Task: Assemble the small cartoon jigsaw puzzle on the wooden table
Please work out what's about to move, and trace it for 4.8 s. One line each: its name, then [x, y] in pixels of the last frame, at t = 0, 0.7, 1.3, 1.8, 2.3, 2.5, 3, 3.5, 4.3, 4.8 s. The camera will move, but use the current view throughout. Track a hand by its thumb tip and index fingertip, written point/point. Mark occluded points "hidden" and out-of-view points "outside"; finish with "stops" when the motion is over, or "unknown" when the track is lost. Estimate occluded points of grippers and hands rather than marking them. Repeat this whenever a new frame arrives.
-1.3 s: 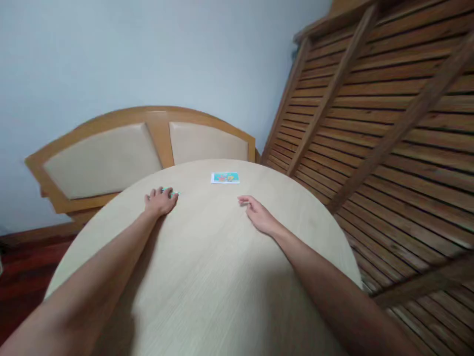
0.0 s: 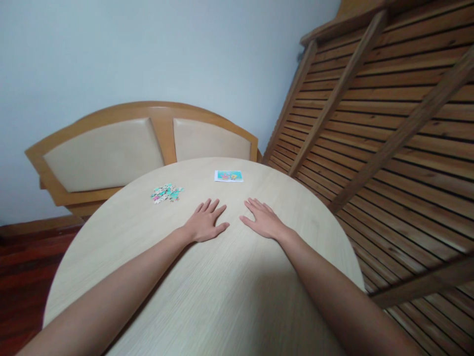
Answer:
pile of colorful jigsaw pieces: [167, 194] [167, 194] [167, 194] [174, 190] [189, 194] [210, 199] [234, 217] [228, 221] [235, 224] [232, 222]
left hand: [229, 224]/[225, 206] [228, 222]/[226, 207] [191, 193]/[181, 183] [187, 189]/[179, 182] [200, 195]/[199, 189] [220, 207]/[221, 198] [243, 218]/[243, 206] [175, 190]/[167, 188] [235, 215]/[233, 204] [219, 224]/[223, 212]

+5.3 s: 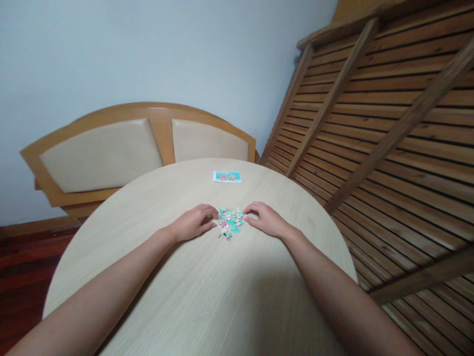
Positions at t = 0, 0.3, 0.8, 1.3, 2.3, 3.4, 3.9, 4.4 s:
left hand: [217, 224]/[218, 222] [218, 223]/[218, 223] [211, 215]/[212, 218] [213, 220]/[214, 226] [222, 222]/[226, 222] [223, 219]/[226, 217] stops
right hand: [245, 218]/[244, 216] [248, 215]/[247, 216] [254, 214]/[253, 214] [249, 214]/[245, 213] [250, 210]/[250, 212] [241, 213]/[238, 212] [244, 209]/[244, 211] [249, 206]/[247, 204]

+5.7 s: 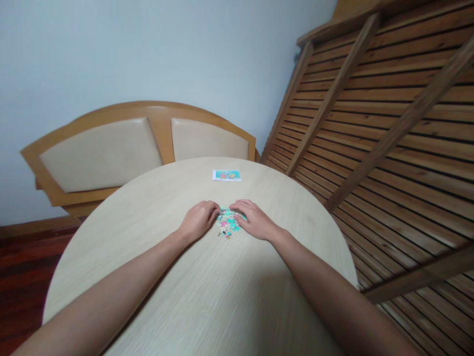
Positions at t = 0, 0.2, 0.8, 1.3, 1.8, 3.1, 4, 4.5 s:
left hand: [218, 210]/[219, 213] [210, 206]/[211, 209] [201, 206]/[202, 207] [219, 215]/[220, 215] [217, 216]/[219, 217] [223, 220]/[225, 218] stops
right hand: [235, 217]/[228, 210] [239, 212]/[236, 204] [237, 214]/[231, 207] [241, 211]/[238, 208] [242, 210]/[240, 210] [243, 211]/[240, 209] [241, 213]/[239, 213] [243, 220]/[242, 215]

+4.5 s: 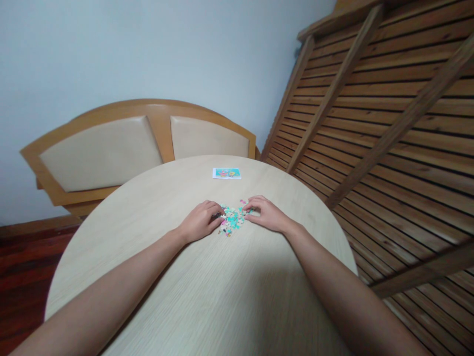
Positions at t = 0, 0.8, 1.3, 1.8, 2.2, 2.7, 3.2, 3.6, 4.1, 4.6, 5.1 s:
left hand: [224, 219]/[225, 216] [219, 212]/[219, 212] [212, 212]/[212, 214] [217, 213]/[218, 214] [227, 221]/[233, 217] [227, 222]/[230, 221] [228, 219]/[229, 217] [226, 220]/[230, 216] [225, 219]/[228, 217] [222, 213]/[224, 212] [221, 213]/[223, 213]
right hand: [244, 218]/[243, 213] [245, 220]/[246, 221] [240, 222]/[242, 220] [241, 231]/[243, 229] [241, 218]/[236, 216] [241, 215]/[239, 212] [242, 204]/[240, 204] [234, 211]/[232, 207] [236, 212]/[236, 211] [239, 206]/[239, 206] [234, 212]/[234, 213]

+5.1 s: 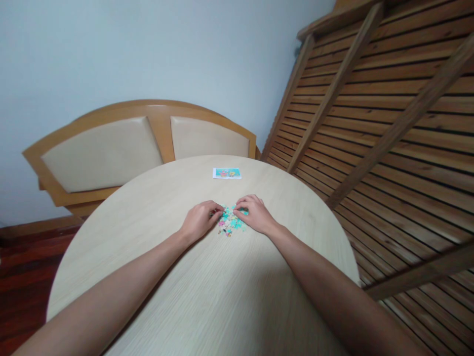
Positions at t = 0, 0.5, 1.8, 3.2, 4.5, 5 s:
right hand: [233, 213]/[234, 213] [236, 209]/[232, 209] [244, 204]/[238, 203] [238, 212]/[237, 212] [246, 224]/[243, 217] [245, 224]/[246, 222]

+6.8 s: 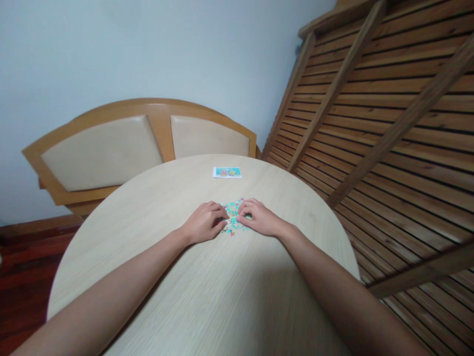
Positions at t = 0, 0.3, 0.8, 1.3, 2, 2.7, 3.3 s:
left hand: [227, 223]/[229, 221] [227, 219]/[227, 221] [223, 213]/[222, 215] [220, 225]/[222, 224] [210, 218]/[213, 220] [216, 222]/[218, 226] [221, 226]/[224, 214]
right hand: [236, 219]/[240, 222] [237, 229]/[240, 225] [239, 224]/[244, 222] [231, 228]/[227, 223] [233, 216]/[234, 218] [232, 230]/[228, 227] [236, 217]/[238, 219]

